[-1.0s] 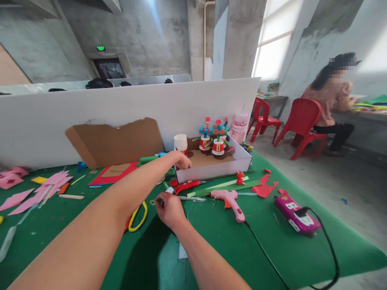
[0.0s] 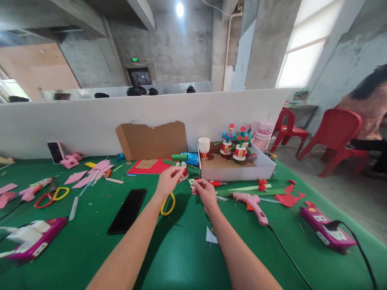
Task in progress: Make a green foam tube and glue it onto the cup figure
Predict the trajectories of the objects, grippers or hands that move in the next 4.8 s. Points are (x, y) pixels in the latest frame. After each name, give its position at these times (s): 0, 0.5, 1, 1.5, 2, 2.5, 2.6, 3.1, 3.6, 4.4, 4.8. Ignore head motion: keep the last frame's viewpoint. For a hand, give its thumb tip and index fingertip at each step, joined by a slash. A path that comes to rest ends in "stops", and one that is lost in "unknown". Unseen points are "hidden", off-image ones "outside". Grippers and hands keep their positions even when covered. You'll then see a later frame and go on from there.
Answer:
red and white cup figure with green tube: (182, 169) (182, 169) (182, 169) (182, 169) (182, 169) (182, 169) (181, 168) (183, 166) (184, 177) (187, 205) (186, 207)
small pale green foam ring: (183, 167) (188, 182) (176, 182) (174, 188) (174, 186) (173, 186) (175, 186) (176, 186) (157, 180) (182, 195) (189, 195)
small pale green foam disc: (192, 182) (191, 182) (188, 189) (182, 200) (182, 200) (182, 200) (182, 200) (182, 200) (182, 200) hidden hidden
left hand: (183, 171)/(185, 172) (188, 184)/(188, 184) (174, 183)/(174, 185) (171, 189)/(172, 191) (171, 187)/(173, 190) (171, 187)/(173, 191) (172, 188)/(173, 192) (172, 188)/(175, 191) (156, 181)/(158, 182) (181, 195)/(180, 196) (188, 194)/(186, 196)
right hand: (192, 181)/(194, 184) (190, 182)/(191, 185) (188, 188)/(190, 185) (191, 175)/(192, 175) (185, 159)/(187, 158) (183, 168)/(189, 160) (181, 169)/(189, 160) (177, 168)/(184, 163) unknown

